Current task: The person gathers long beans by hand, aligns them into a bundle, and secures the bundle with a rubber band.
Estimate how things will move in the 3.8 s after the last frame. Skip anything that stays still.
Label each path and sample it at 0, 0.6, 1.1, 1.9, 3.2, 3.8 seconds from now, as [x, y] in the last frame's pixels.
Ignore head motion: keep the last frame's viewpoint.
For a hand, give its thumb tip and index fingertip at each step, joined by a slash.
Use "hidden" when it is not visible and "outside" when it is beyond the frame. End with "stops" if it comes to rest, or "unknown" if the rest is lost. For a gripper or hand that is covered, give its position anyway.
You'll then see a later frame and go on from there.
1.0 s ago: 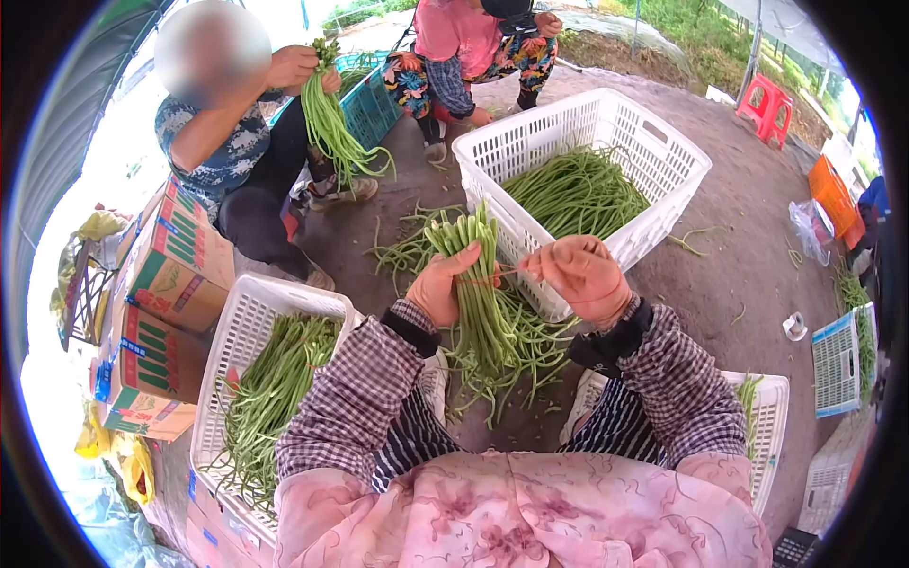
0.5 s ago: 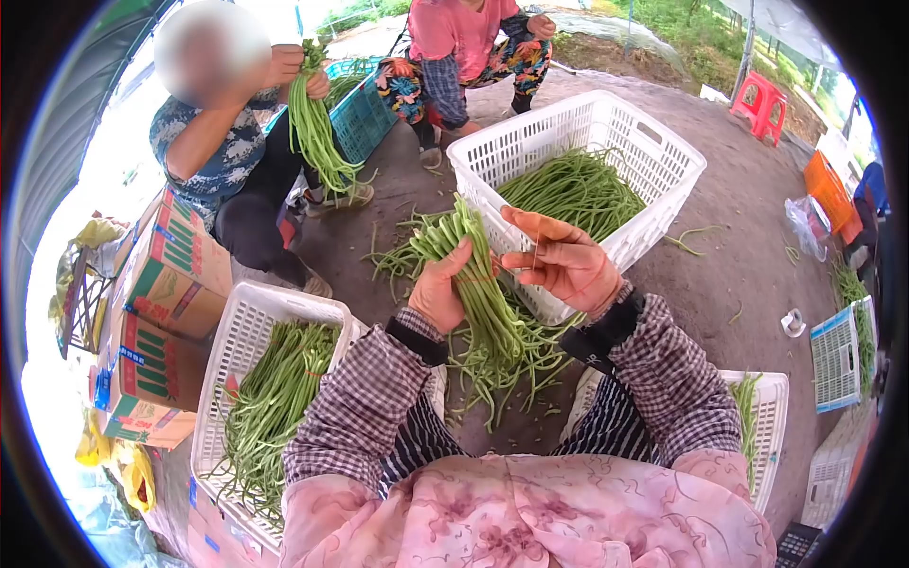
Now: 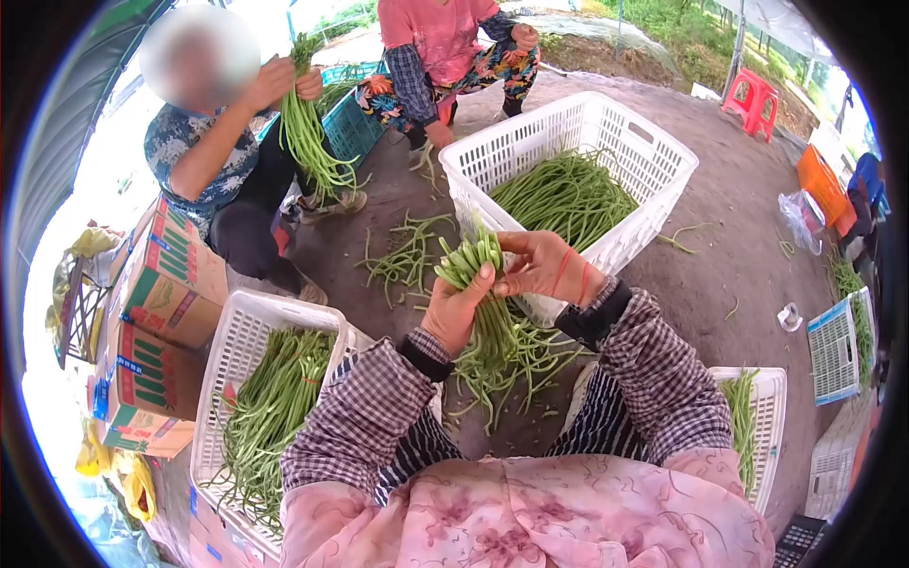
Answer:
bundle of long green beans: [486, 301] [503, 307] [502, 379] [507, 385] [509, 317] [466, 303]
left hand: [486, 263]/[494, 252] [485, 295]/[477, 285] [496, 367]/[499, 354] [531, 350]/[494, 341] [527, 343]/[523, 309] [466, 273]/[470, 252]
right hand: [497, 293]/[477, 241] [492, 293]/[492, 261] [488, 377]/[476, 347] [495, 363]/[481, 340] [517, 270]/[493, 251] [481, 361]/[468, 331]

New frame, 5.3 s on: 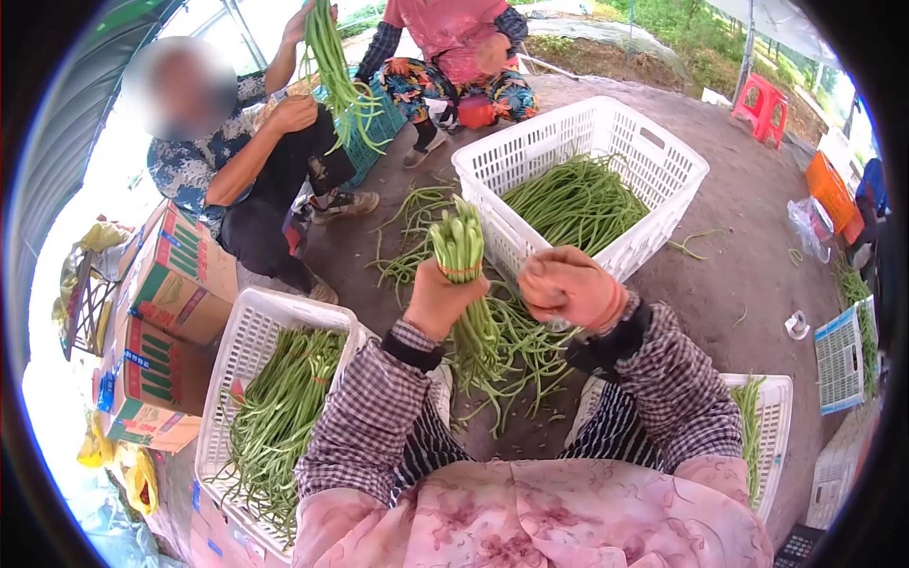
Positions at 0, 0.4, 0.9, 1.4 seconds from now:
bundle of long green beans: [472, 315] [477, 291] [488, 287] [490, 289]
red rubber band: [459, 270] [428, 227] [427, 217] [430, 213]
left hand: [486, 283]/[482, 271] [439, 234]/[453, 224] [447, 284]/[467, 239] [448, 276]/[472, 234]
right hand: [538, 264]/[543, 287] [493, 311]/[477, 290] [525, 250]/[499, 260] [527, 245]/[501, 253]

